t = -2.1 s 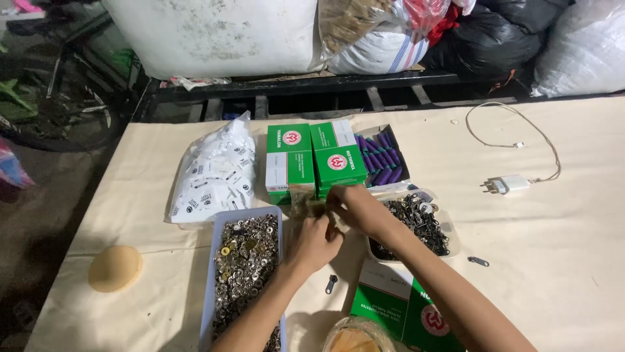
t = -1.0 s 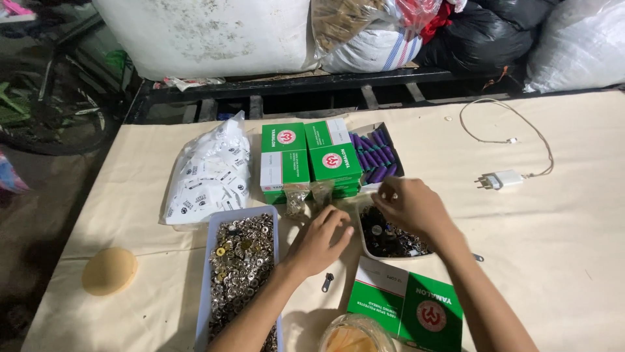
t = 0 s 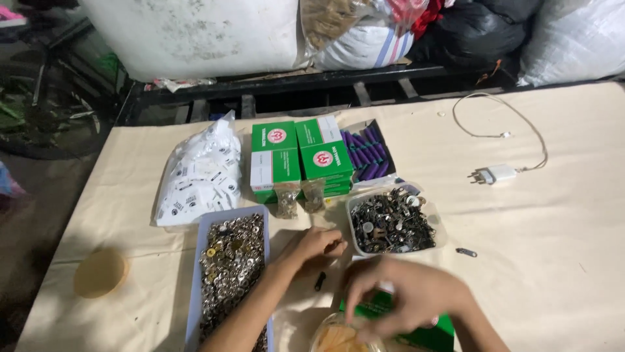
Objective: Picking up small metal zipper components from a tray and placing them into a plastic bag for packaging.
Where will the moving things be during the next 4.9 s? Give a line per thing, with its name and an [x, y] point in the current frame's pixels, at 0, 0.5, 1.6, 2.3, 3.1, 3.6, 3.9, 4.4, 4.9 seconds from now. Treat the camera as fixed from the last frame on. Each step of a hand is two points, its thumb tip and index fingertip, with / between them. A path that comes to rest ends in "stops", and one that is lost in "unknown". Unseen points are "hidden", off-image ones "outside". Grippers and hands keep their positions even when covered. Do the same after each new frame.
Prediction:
small clear plastic bag: hidden [323, 313] [365, 202] [366, 201] [367, 213] [371, 235] [360, 197] [365, 212] [352, 233]
left hand: [345, 242]/[333, 248] [346, 230]/[340, 236] [353, 216]/[349, 207] [347, 204]/[344, 199] [353, 208]/[351, 195] [360, 216]/[362, 206] [334, 193]/[332, 191] [360, 213]/[362, 211] [356, 209]/[365, 208]
right hand: [359, 342]/[350, 326] [333, 294]/[327, 298] [373, 209]/[377, 204] [380, 207]/[384, 204] [378, 215]/[373, 211] [380, 209]/[378, 212] [372, 217]/[375, 204] [376, 213]/[372, 205] [373, 221]/[372, 215]

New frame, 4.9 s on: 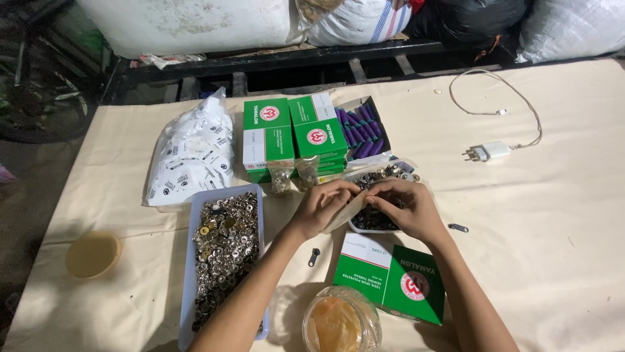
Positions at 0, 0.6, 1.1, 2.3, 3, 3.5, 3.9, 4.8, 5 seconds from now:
small clear plastic bag: [347, 212] [350, 220] [359, 222] [339, 190] [334, 185] [338, 188] [334, 186] [339, 187] [343, 191]
left hand: [350, 188]/[360, 187] [360, 200]/[368, 190] [356, 198]/[352, 187] [355, 194]/[354, 170] [347, 187]/[343, 165] [353, 190]/[349, 169] [349, 183]/[348, 167] [352, 193]/[348, 171] [356, 201]/[354, 173]
right hand: [367, 199]/[366, 193] [369, 199]/[367, 193] [375, 206]/[376, 202] [382, 187]/[378, 174] [359, 212]/[367, 186] [368, 199]/[366, 192] [379, 188]/[380, 183] [376, 191]/[373, 181] [381, 183]/[381, 174]

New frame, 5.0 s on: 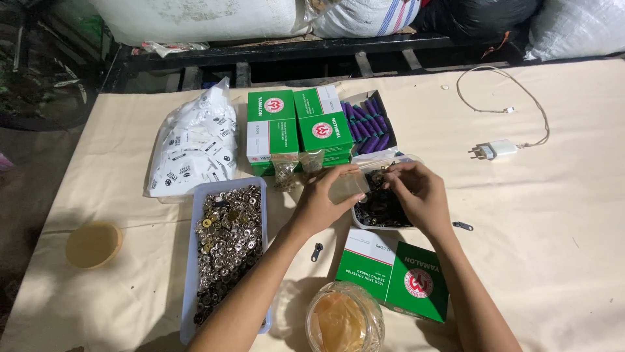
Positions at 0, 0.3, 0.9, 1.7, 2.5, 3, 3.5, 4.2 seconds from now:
small clear plastic bag: [348, 186] [349, 188] [351, 189] [336, 170] [339, 175] [342, 177] [351, 188] [352, 190]
left hand: [360, 196]/[359, 168] [362, 196]/[362, 170] [362, 197]/[364, 173] [339, 168]/[342, 158] [348, 175]/[345, 162] [351, 180]/[348, 166] [364, 199]/[358, 173] [366, 204]/[360, 175]
right hand: [386, 178]/[386, 169] [386, 177]/[385, 169] [379, 187]/[374, 180] [370, 191]/[363, 179] [369, 196]/[367, 180] [374, 187]/[374, 180] [387, 176]/[386, 169] [380, 189]/[372, 174]

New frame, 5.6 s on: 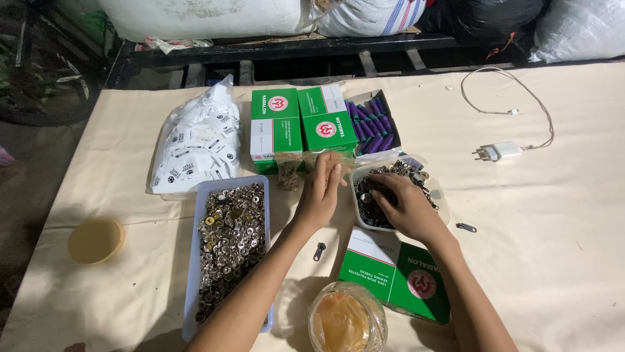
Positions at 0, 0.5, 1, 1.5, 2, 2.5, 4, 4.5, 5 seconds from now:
small clear plastic bag: [338, 166] [343, 170] [345, 171] [350, 177] [355, 183] [355, 182] [359, 194] stops
left hand: [336, 165]/[340, 159] [345, 173]/[347, 163] [347, 174]/[349, 163] [353, 178]/[354, 168] [366, 187]/[368, 168] [363, 183]/[367, 169] [374, 210]/[370, 175] stops
right hand: [374, 191]/[368, 177] [374, 197]/[367, 186] [371, 199]/[364, 184] [383, 188]/[380, 181] [384, 190]/[380, 180] [384, 184]/[383, 174] [396, 180]/[390, 176] stops

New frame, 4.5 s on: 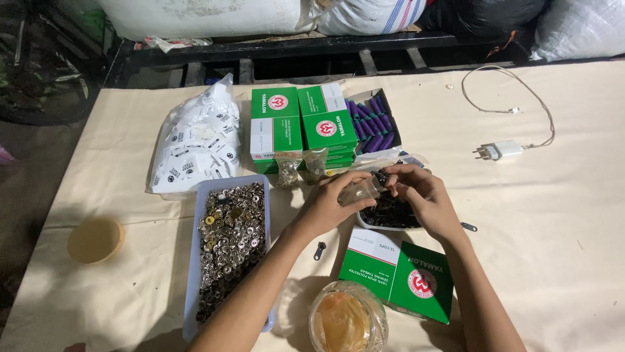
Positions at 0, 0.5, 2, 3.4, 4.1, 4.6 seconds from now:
small clear plastic bag: [358, 191] [358, 191] [334, 166] [344, 180] [350, 186] [352, 188]
left hand: [373, 203]/[371, 176] [373, 205]/[369, 177] [323, 161]/[339, 157] [362, 187]/[349, 173] [362, 195]/[356, 181] [368, 201]/[361, 178]
right hand: [394, 187]/[385, 170] [394, 183]/[389, 173] [396, 176]/[390, 171] [384, 182]/[382, 176] [387, 174]/[385, 174] [388, 181]/[387, 177]

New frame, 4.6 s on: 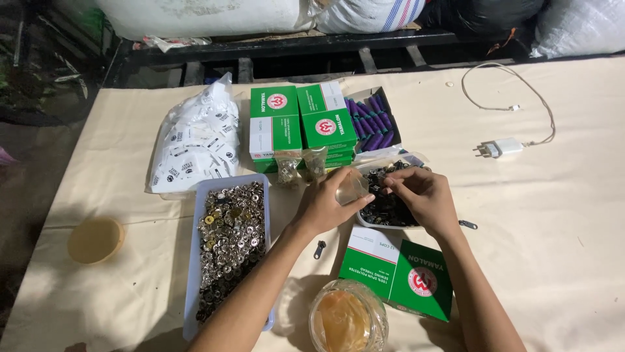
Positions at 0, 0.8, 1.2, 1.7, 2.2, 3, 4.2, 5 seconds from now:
small clear plastic bag: [352, 187] [344, 180] [335, 172] [344, 180] [350, 189] [352, 195] [353, 189] [344, 179]
left hand: [368, 200]/[360, 177] [361, 182]/[353, 171] [355, 173]/[333, 159] [358, 186]/[348, 175] [355, 195]/[357, 191] [359, 201]/[363, 198] [363, 197]/[362, 181] [361, 179]/[358, 168]
right hand: [388, 180]/[387, 175] [392, 179]/[387, 176] [388, 189]/[389, 175] [369, 197]/[367, 174] [373, 194]/[371, 186] [380, 191]/[376, 176] [378, 190]/[374, 183] [387, 180]/[388, 169]

